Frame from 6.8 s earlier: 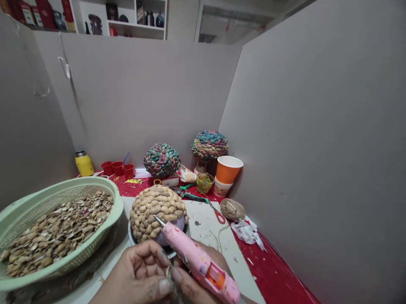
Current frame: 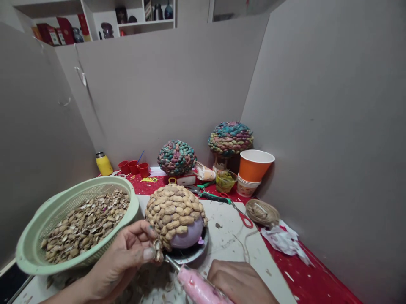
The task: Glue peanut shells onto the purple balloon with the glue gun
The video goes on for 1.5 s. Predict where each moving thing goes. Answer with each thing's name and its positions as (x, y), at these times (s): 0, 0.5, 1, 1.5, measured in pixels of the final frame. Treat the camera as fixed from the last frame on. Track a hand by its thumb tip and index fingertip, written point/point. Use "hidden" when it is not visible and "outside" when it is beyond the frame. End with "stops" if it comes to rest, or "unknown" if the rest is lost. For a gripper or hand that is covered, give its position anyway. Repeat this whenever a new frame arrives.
peanut shell half: (158, 250) (163, 256) stops
left hand: (154, 252)/(154, 240) (160, 260)/(157, 245) (162, 264)/(157, 248) (163, 267)/(158, 248)

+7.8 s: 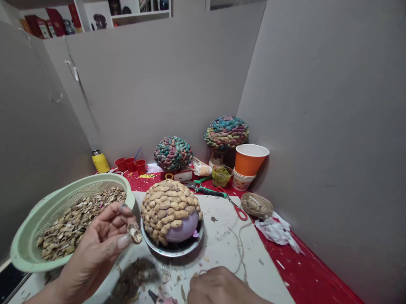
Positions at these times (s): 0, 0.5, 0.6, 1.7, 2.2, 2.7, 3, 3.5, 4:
pink glue gun: hidden (213, 300) (228, 297) (232, 252) stops
peanut shell half: (134, 232) (140, 236) (139, 236) (138, 232) (142, 232) (142, 227) hidden hidden hidden
left hand: (132, 235)/(129, 214) (138, 236)/(134, 213) (138, 237)/(134, 213) (133, 232)/(132, 216) (137, 232)/(136, 218) (140, 230)/(134, 219) (150, 224)/(151, 220) (163, 216)/(168, 220) (165, 215)/(173, 216)

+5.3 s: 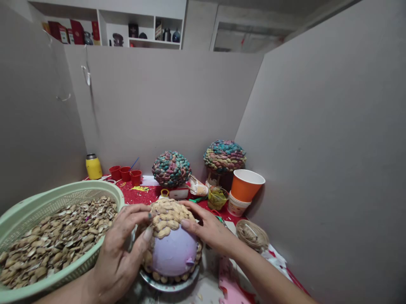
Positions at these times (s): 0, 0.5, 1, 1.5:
left hand: (146, 231)/(155, 222) (156, 237)/(159, 208) (157, 233)/(161, 209) (159, 236)/(161, 210)

